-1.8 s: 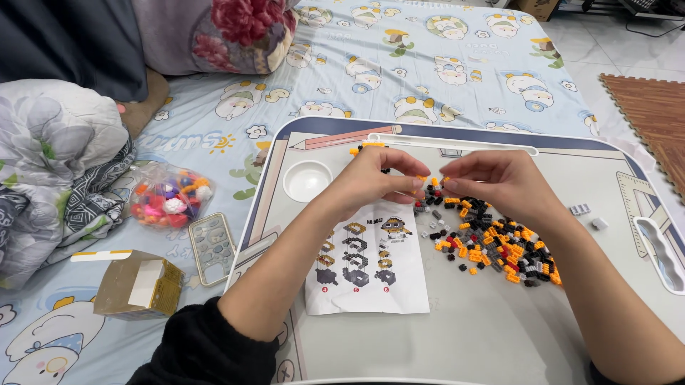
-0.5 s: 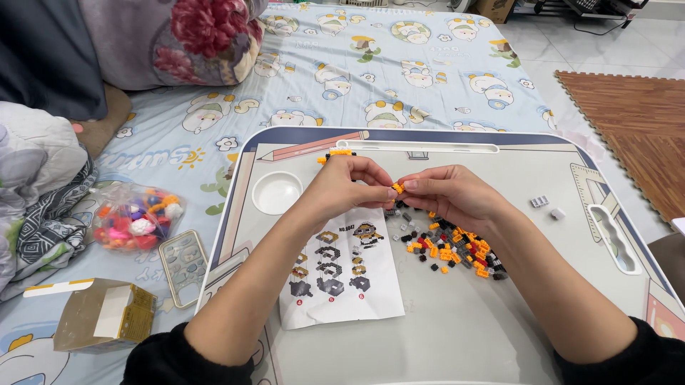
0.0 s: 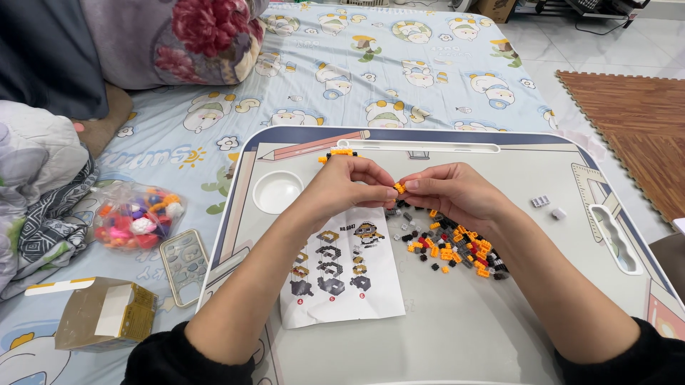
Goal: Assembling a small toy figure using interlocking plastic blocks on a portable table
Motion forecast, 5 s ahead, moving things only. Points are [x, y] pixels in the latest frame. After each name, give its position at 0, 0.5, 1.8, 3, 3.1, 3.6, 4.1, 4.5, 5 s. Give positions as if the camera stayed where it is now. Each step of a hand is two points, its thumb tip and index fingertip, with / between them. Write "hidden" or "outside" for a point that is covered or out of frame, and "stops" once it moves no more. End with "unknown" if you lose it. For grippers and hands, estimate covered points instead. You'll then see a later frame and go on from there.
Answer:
tiny orange brick: hidden hidden hidden hidden hidden [417, 186] [401, 187] stops
right hand: [409, 184]/[402, 181] [406, 191]/[402, 186] [405, 206]/[403, 189] [409, 245]/[415, 243] [411, 229]/[412, 225] [419, 195]/[414, 180] [413, 179]/[409, 179] stops

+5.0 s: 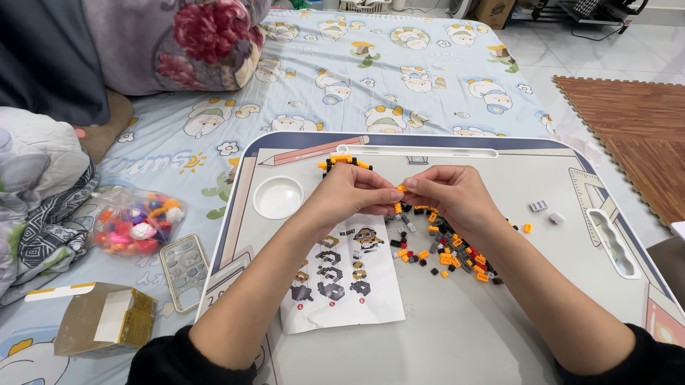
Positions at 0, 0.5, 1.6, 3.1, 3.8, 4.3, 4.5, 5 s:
small orange and black block assembly: [399, 200] [397, 198] [387, 201] [384, 200] [383, 201] [388, 205] [391, 203] [396, 192]
tiny orange brick: hidden hidden hidden hidden hidden [423, 183] [422, 180] [407, 179]
right hand: [406, 183]/[405, 186] [405, 186]/[405, 179] [402, 191]/[400, 181] [407, 257]/[408, 256] [423, 236]/[408, 241] [425, 188]/[418, 180] [422, 187]/[418, 173] [413, 181]/[405, 177]

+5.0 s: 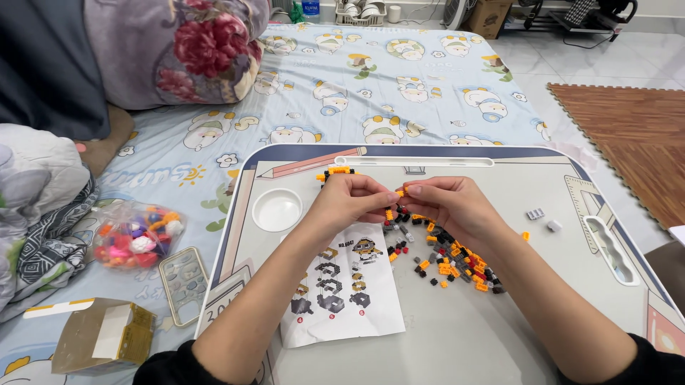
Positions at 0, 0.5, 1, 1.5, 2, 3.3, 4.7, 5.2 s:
tiny orange brick: hidden hidden hidden hidden hidden [412, 199] [399, 190] [399, 194]
right hand: [410, 191]/[402, 188] [407, 189]/[400, 189] [407, 189]/[402, 187] [407, 193]/[403, 182] [432, 219]/[424, 212] [411, 206]/[406, 198] [404, 188]/[398, 189] [404, 190]/[399, 190]

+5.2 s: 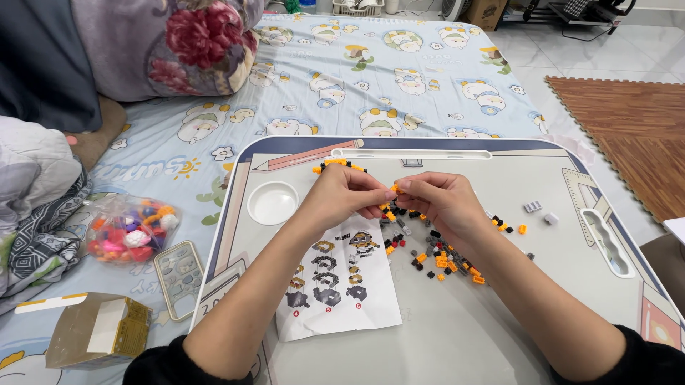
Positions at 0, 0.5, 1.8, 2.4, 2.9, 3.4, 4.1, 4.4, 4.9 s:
small orange and black block assembly: [389, 198] [394, 201] [376, 228] [376, 229] [376, 230] [380, 229] [392, 206] stops
tiny orange brick: [441, 277] [441, 277] [441, 277] [441, 277] [443, 283] [416, 230] [411, 201] [408, 192] [404, 191]
left hand: [389, 199]/[391, 196] [397, 194]/[396, 192] [382, 224]/[383, 221] [383, 224]/[388, 228] [388, 227]/[385, 229] [392, 221]/[384, 224] [389, 211]/[393, 201] [392, 213]/[396, 205] [397, 205]/[393, 204]
right hand: [401, 184]/[395, 184] [404, 186]/[404, 175] [433, 249]/[426, 253] [424, 253]/[422, 252] [451, 287]/[449, 284] [415, 239]/[408, 227] [415, 207]/[410, 195] [411, 199]/[407, 190] [411, 192]/[404, 188]

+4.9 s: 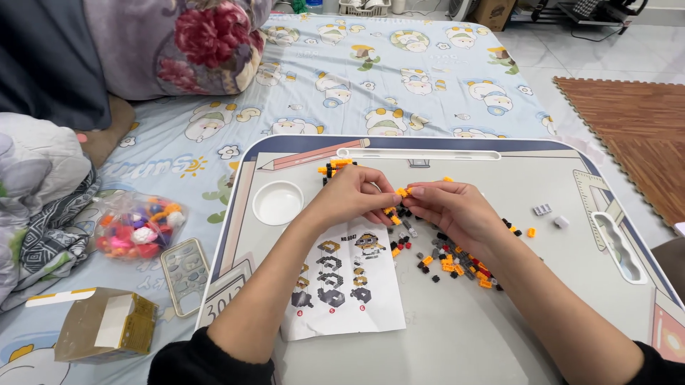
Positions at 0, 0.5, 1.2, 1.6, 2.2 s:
tiny orange brick: [408, 190] [408, 189] [408, 189] [406, 191] [403, 205]
right hand: [415, 191]/[409, 188] [415, 189]/[408, 186] [415, 188]/[409, 185] [414, 191]/[409, 187] [410, 208]/[405, 199]

